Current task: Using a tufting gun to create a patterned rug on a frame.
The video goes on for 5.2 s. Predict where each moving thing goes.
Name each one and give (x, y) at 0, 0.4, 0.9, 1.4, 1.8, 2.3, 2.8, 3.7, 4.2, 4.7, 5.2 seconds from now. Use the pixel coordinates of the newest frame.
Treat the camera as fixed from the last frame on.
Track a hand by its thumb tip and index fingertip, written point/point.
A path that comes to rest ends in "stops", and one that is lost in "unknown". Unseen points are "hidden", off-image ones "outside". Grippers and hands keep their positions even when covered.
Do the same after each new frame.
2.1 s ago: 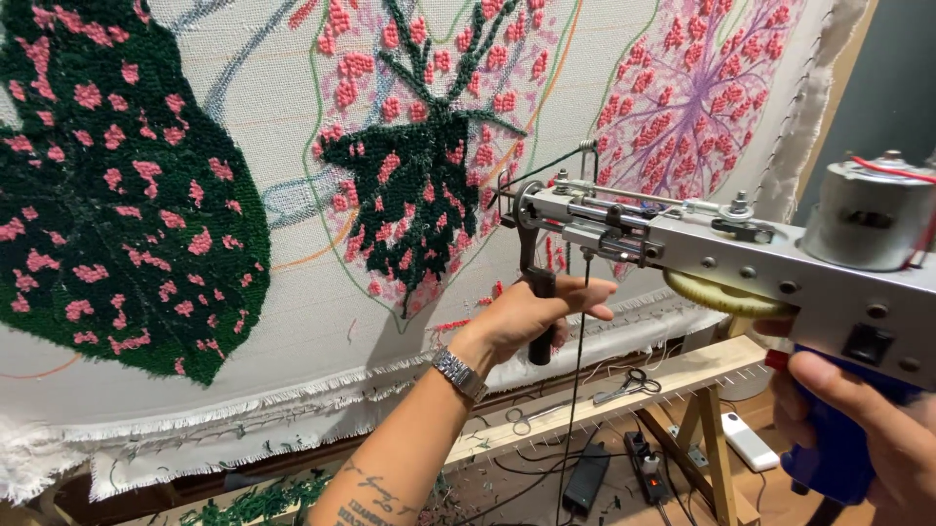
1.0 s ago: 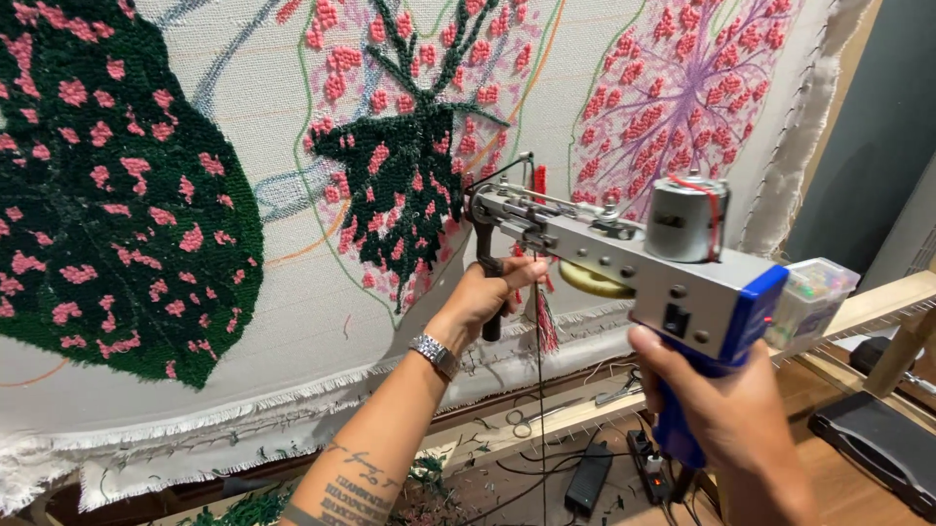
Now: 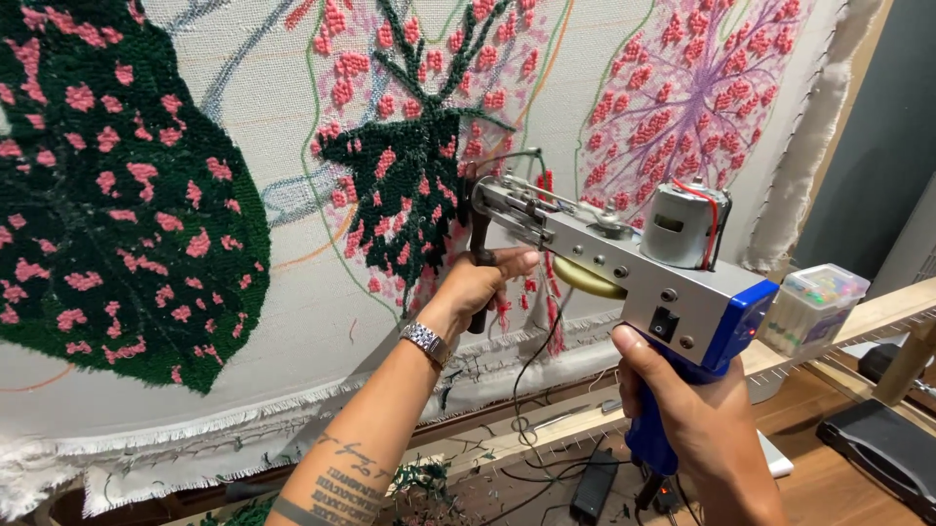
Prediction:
silver and blue tufting gun: (632, 276) (636, 277) (740, 268) (798, 254) (819, 245) (809, 246) (799, 254) (800, 262) (786, 264) (778, 281) (790, 282)
left hand: (535, 262)/(535, 260) (537, 260)/(536, 257) (570, 293)/(591, 289) (625, 283)/(637, 288) (504, 223)/(478, 210) (487, 208)/(482, 206) (493, 224)/(482, 215) (489, 222)/(486, 207) (474, 226)/(472, 229) (596, 285)/(620, 271) (611, 328)/(619, 331)
right hand: (619, 336)/(629, 336) (624, 338)/(625, 329) (774, 356)/(753, 340) (877, 372)/(818, 349) (893, 366)/(840, 347) (873, 360)/(827, 342) (869, 368)/(834, 377) (861, 376)/(817, 353) (848, 369)/(817, 391) (854, 377)/(787, 359) (865, 376)/(797, 356)

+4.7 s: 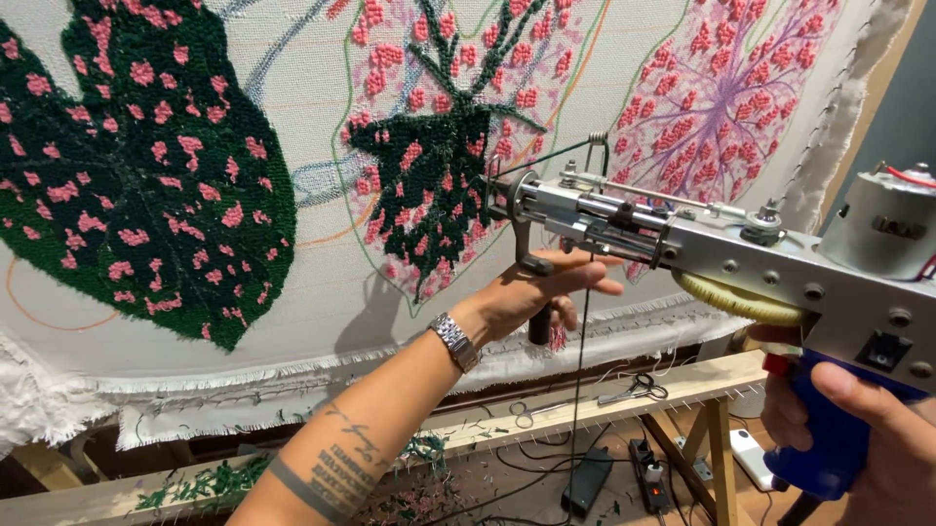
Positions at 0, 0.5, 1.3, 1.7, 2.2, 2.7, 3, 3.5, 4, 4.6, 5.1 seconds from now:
silver and blue tufting gun: (763, 273) (777, 277) (770, 273) (777, 272) (757, 271) (722, 272) (716, 271) (666, 268) (602, 312) (595, 326) (604, 333)
left hand: (591, 266)/(617, 257) (603, 309)/(612, 314) (596, 278)/(618, 286) (584, 308)/(623, 300) (613, 305)/(621, 314) (591, 288)/(602, 299) (586, 290)/(602, 299) (568, 265)/(566, 282) (503, 260)/(473, 259) (487, 254)/(466, 242) (488, 260)/(467, 242)
right hand: (827, 368)/(770, 351) (841, 370)/(783, 351) (831, 367)/(767, 355) (837, 363)/(761, 349) (814, 359)/(774, 352) (758, 353)/(735, 350) (750, 355)/(724, 346) (674, 341)/(669, 335) (584, 384)/(609, 355) (560, 396)/(565, 373) (575, 414)/(575, 379)

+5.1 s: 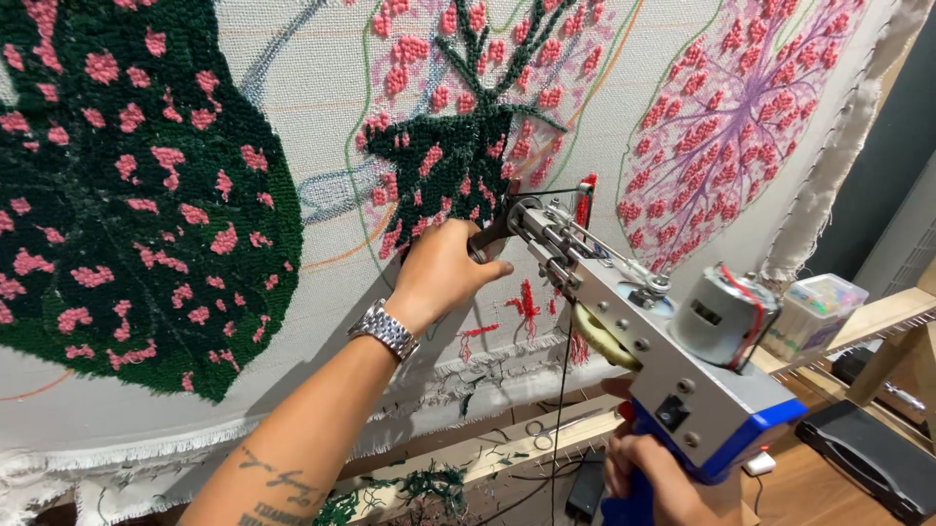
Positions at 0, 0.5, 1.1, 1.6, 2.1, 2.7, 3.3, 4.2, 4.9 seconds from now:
silver and blue tufting gun: (648, 348) (661, 334) (680, 333) (686, 338) (678, 329) (678, 313) (689, 294) (814, 287) (832, 289)
left hand: (511, 274)/(481, 254) (510, 273)/(480, 253) (504, 274)/(481, 252) (503, 281)/(480, 255) (499, 266)/(480, 248) (498, 250)/(482, 233) (501, 233)/(488, 218) (533, 246)/(510, 211) (558, 263)/(537, 257)
right hand: (626, 439)/(614, 397) (653, 430)/(638, 403) (680, 435)/(662, 403) (685, 452)/(673, 406) (669, 426)/(653, 395) (671, 411)/(658, 378) (688, 398)/(668, 361) (874, 431)/(811, 366) (892, 433)/(824, 371)

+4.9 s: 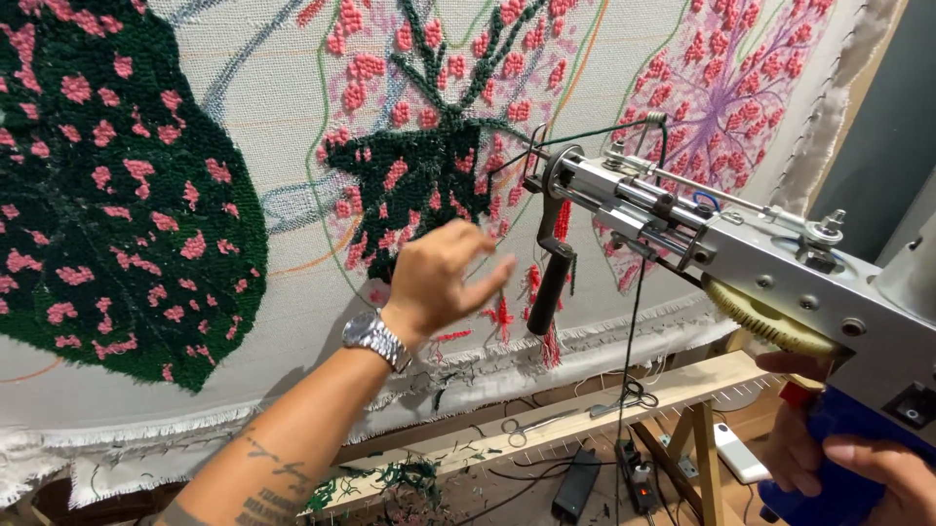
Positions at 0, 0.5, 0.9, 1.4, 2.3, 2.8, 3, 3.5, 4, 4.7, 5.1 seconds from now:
silver and blue tufting gun: (790, 300) (801, 303) (800, 306) (738, 321) (744, 326) (759, 328) (753, 320) (744, 314) (738, 323) (733, 327) (755, 328)
left hand: (513, 268)/(494, 262) (507, 170)/(506, 161) (515, 271)/(503, 243) (558, 354)/(581, 328) (549, 380)/(570, 384) (592, 387)/(600, 382) (566, 356)/(579, 336) (476, 290)/(485, 267) (490, 312)/(490, 287) (482, 307)/(487, 281) (461, 290)/(478, 290)
right hand: (836, 444)/(783, 382) (862, 447)/(804, 379) (869, 457)/(799, 382) (822, 447)/(743, 384) (815, 430)/(736, 375) (831, 423)/(737, 375) (828, 411)/(735, 369) (803, 403)/(721, 379) (800, 406)/(707, 377) (791, 405)/(700, 373) (818, 415)/(721, 376)

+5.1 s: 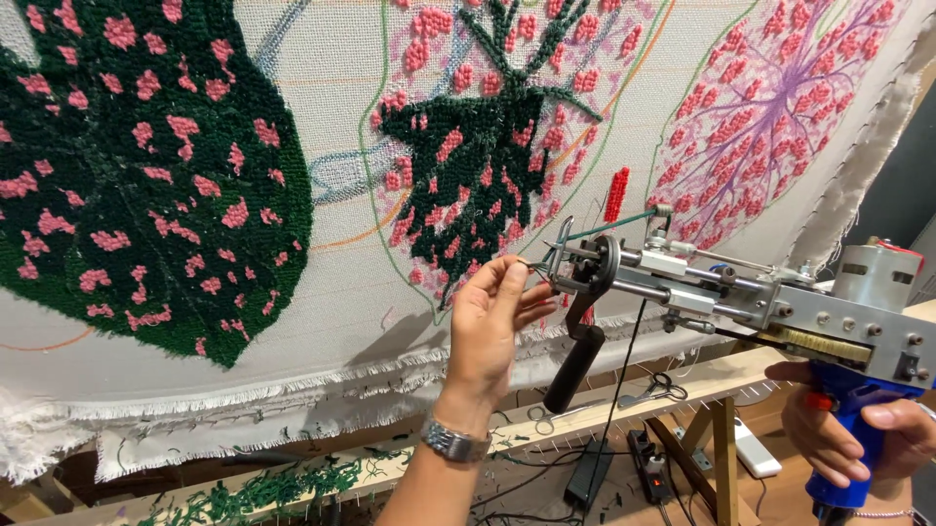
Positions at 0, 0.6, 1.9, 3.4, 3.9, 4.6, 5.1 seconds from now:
silver and blue tufting gun: (812, 319) (812, 320) (854, 329) (817, 314) (864, 314) (887, 316) (881, 263)
left hand: (512, 268)/(529, 268) (542, 288)/(542, 252) (545, 279)/(552, 296) (633, 344)/(612, 301) (630, 337)/(651, 326) (626, 295)/(649, 296) (619, 248)/(645, 265)
right hand: (879, 409)/(769, 367) (886, 412)/(767, 364) (923, 427)/(799, 367) (908, 422)/(808, 390) outside/(842, 378) outside/(875, 408) outside/(888, 394)

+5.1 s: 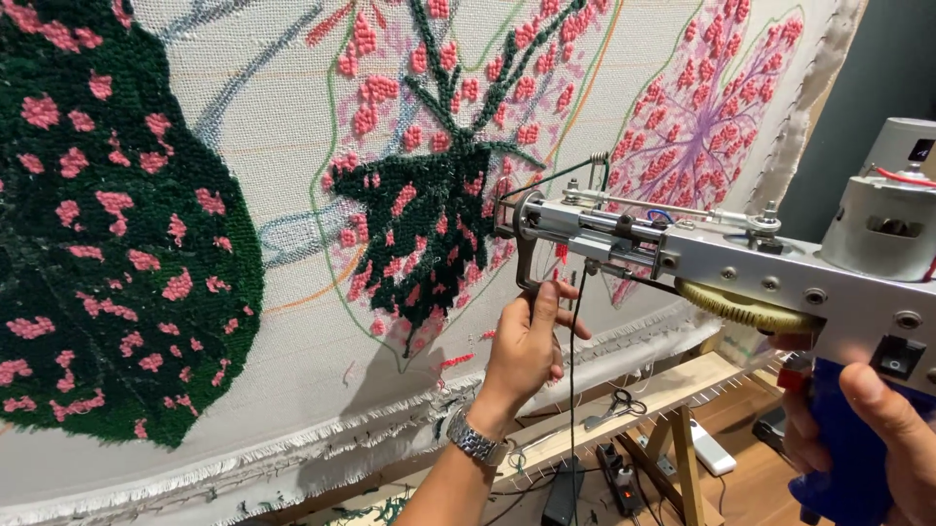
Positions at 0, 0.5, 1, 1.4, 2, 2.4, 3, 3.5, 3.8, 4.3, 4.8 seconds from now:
silver and blue tufting gun: (762, 279) (743, 268) (689, 265) (661, 267) (674, 258) (663, 261) (671, 237) (738, 238) (797, 262) (800, 275) (799, 274)
left hand: (547, 285)/(574, 297) (537, 278)/(566, 292) (499, 258)/(525, 276) (484, 251)/(502, 273) (487, 239)/(505, 259) (484, 237)/(505, 254) (485, 220)/(507, 238) (553, 237)/(564, 226) (622, 269)/(634, 253) (633, 291)/(638, 263) (631, 299)/(637, 277)
right hand: (854, 371)/(792, 390) (824, 352)/(778, 350) (714, 331)/(708, 328) (648, 343)/(630, 346) (654, 338)/(640, 337) (645, 339)/(628, 339) (656, 317)/(637, 318) (760, 343)/(729, 320) (841, 380)/(795, 356) (843, 391)/(785, 361) (856, 403)/(791, 355)

